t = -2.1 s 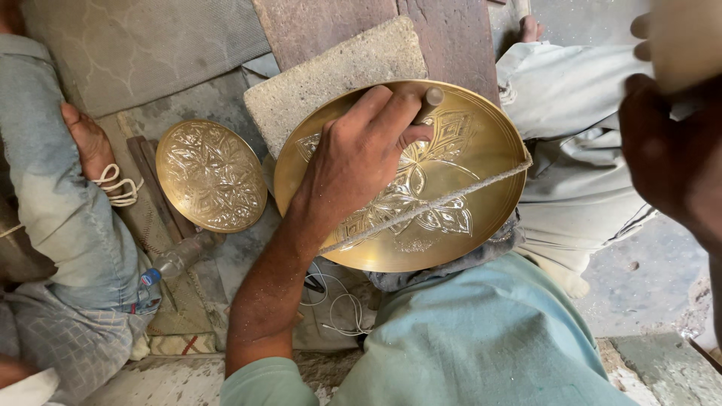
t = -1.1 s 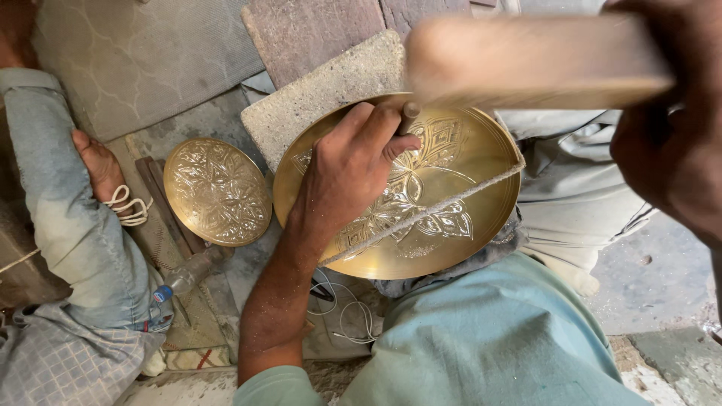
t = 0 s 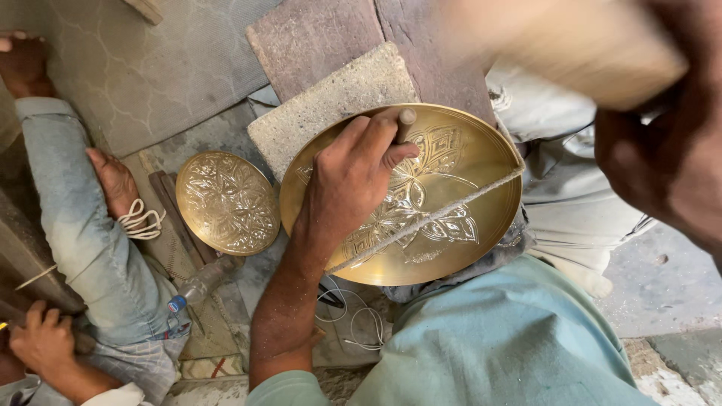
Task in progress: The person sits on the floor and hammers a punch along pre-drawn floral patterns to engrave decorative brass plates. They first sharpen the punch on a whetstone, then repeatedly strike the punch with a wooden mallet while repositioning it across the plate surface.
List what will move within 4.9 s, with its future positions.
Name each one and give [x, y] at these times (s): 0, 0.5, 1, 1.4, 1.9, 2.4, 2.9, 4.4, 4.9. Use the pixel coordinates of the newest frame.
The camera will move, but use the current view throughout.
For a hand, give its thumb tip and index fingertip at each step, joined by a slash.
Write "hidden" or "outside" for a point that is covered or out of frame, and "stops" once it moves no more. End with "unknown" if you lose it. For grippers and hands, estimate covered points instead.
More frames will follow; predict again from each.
metal engraving punch: [403, 127] [399, 133] [399, 135] [395, 132] [400, 129] [394, 133] [398, 131] [388, 135] [389, 131]
wooden mallet stick: [575, 47] [525, 64] [508, 90] [506, 75] [539, 46] [522, 69] [517, 68] [508, 73] [657, 31]
left hand: [418, 151]/[404, 115] [414, 148]/[401, 117] [414, 148]/[403, 116] [410, 146]/[399, 116] [413, 148]/[401, 111] [413, 146]/[396, 116] [412, 146]/[398, 118] [407, 145]/[389, 113] [406, 145]/[390, 120]
right hand: [619, 101]/[576, 43] [628, 91]/[606, 37] [631, 105]/[592, 48] [624, 95]/[585, 34] [630, 92]/[584, 39] [608, 83]/[594, 36] [608, 85]/[592, 19] [596, 67]/[551, 10] [608, 61]/[564, 10]

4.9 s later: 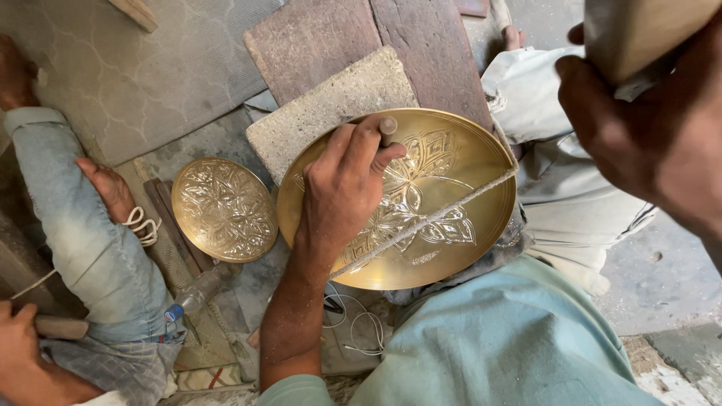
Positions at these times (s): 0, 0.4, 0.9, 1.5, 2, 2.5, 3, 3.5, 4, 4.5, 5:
metal engraving punch: [386, 135] [387, 132] [393, 124] [391, 129] [385, 120] [384, 125] [377, 121] [375, 131] [374, 119] [352, 128] [281, 246]
wooden mallet stick: [643, 34] [508, 58] [506, 56] [503, 55] [626, 9] [508, 37] [490, 32] [638, 13] [500, 32] [495, 61] [687, 119]
left hand: [403, 148]/[387, 124] [404, 144]/[384, 116] [409, 141]/[386, 114] [407, 140]/[385, 112] [402, 139]/[381, 109] [395, 138]/[380, 113] [396, 137]/[372, 114] [396, 140]/[373, 123] [395, 135]/[368, 110] [374, 141]/[348, 128] [309, 242]/[290, 236]
right hand: [598, 63]/[554, 15] [598, 59]/[564, 33] [585, 64]/[569, 37] [577, 60]/[567, 31] [576, 61]/[572, 31] [566, 67]/[570, 35] [562, 72]/[570, 37] [560, 78]/[575, 42] [554, 78]/[573, 40] [585, 107]/[614, 72] [629, 159]/[643, 153]

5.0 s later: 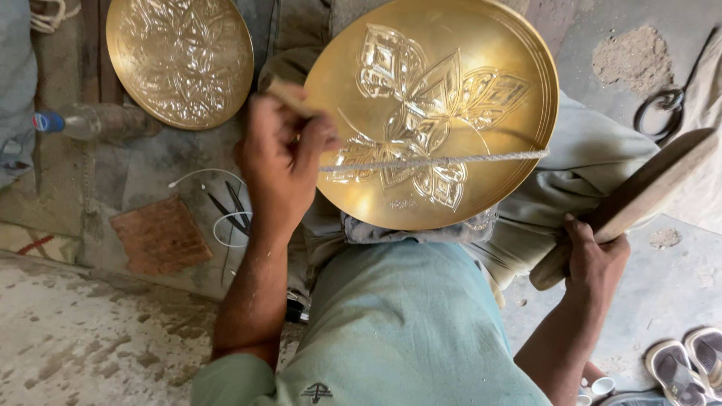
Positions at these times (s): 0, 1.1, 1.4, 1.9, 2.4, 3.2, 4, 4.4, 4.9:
metal engraving punch: [293, 101] [487, 14] [486, 15] [487, 19] [486, 16] [476, 22] [465, 17] [464, 31] [470, 18]
wooden mallet stick: [626, 206] [710, 28] [691, 15] [692, 24] [697, 22] outside [635, 9] outside outside
left hand: [328, 115]/[308, 97] [480, 49]/outside [479, 50]/outside [482, 54]/outside [480, 53]/outside [479, 52]/outside [470, 54]/[462, 7] [471, 56]/outside [472, 52]/[469, 1]
right hand: [574, 217]/[581, 218] [622, 84]/[649, 53] [625, 72]/[647, 41] [624, 67]/[643, 39] [622, 64]/[636, 37] [622, 39]/[629, 17] [625, 25]/[624, 7] outside [633, 21]/outside

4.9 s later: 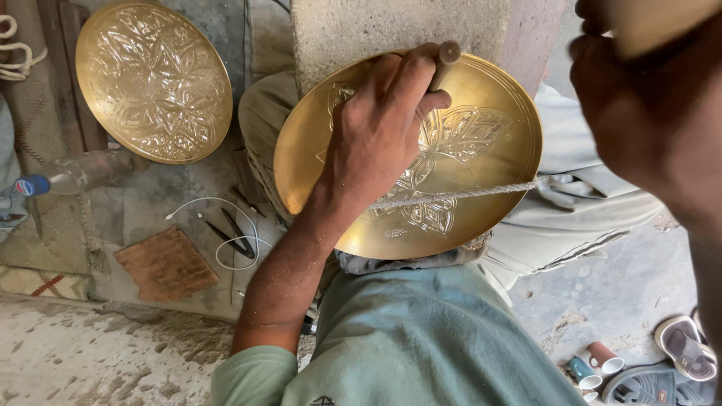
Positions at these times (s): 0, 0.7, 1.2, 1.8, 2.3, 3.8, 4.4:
metal engraving punch: [441, 69] [442, 71] [432, 78] [433, 82] [424, 73] [425, 83] [424, 79]
wooden mallet stick: [660, 25] [635, 21] [484, 20] [529, 19] [511, 13] [472, 30] [475, 28]
left hand: [447, 99]/[437, 56] [446, 103]/[437, 60] [443, 98]/[429, 62] [439, 107]/[428, 72] [437, 99]/[422, 59] stops
right hand: [613, 63]/[608, 36] [620, 50]/outside [619, 47]/outside [621, 58]/[591, 1] [601, 48]/outside [618, 62]/[600, 7] [607, 66]/[626, 20]

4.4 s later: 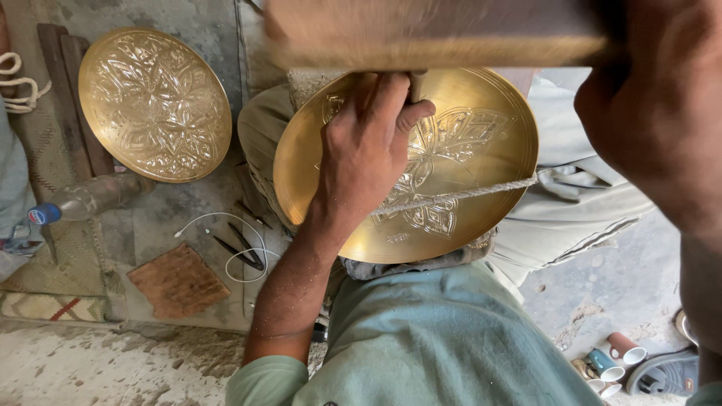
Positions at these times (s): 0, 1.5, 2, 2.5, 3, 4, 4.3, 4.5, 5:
metal engraving punch: [416, 87] [412, 92] [416, 98] [403, 98] [403, 97] [396, 90] [400, 96] stops
wooden mallet stick: [463, 34] [429, 35] [404, 21] [427, 42] [417, 25] outside [395, 21] [388, 9] [426, 45]
left hand: [432, 103]/[411, 73] [428, 106]/[406, 76] [427, 113]/[410, 93] [423, 108]/[402, 93] [423, 110]/[401, 81] [420, 111]/[396, 97] [420, 112]/[396, 96] [421, 111]/[400, 82] [421, 110]/[395, 88]
right hand: [596, 61]/[609, 17] [584, 53]/outside [571, 72]/outside [567, 70]/[566, 3] unknown

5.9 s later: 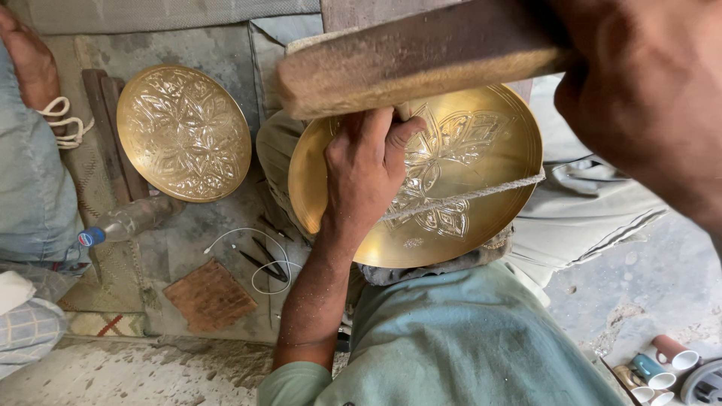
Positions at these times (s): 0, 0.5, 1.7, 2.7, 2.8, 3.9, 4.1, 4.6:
metal engraving punch: [403, 112] [403, 113] [399, 116] [393, 102] [397, 111] [397, 121] [399, 103] [337, 145]
wooden mallet stick: [434, 59] [419, 65] [412, 67] [477, 22] [420, 58] [422, 67] [476, 27] [630, 82]
left hand: [420, 118]/[398, 92] [422, 121]/[396, 103] [421, 123]/[398, 112] [418, 121]/[394, 112] [419, 121]/[393, 114] [419, 122]/[399, 99] [416, 120]/[397, 99] [369, 158]/[349, 151]
right hand: [564, 46]/[581, 17] [542, 59]/[524, 6] [548, 83]/[531, 15] [529, 57]/[520, 8] [546, 48]/[516, 6] [563, 52]/[525, 9] [581, 56]/[542, 13] [630, 158]/[656, 137]

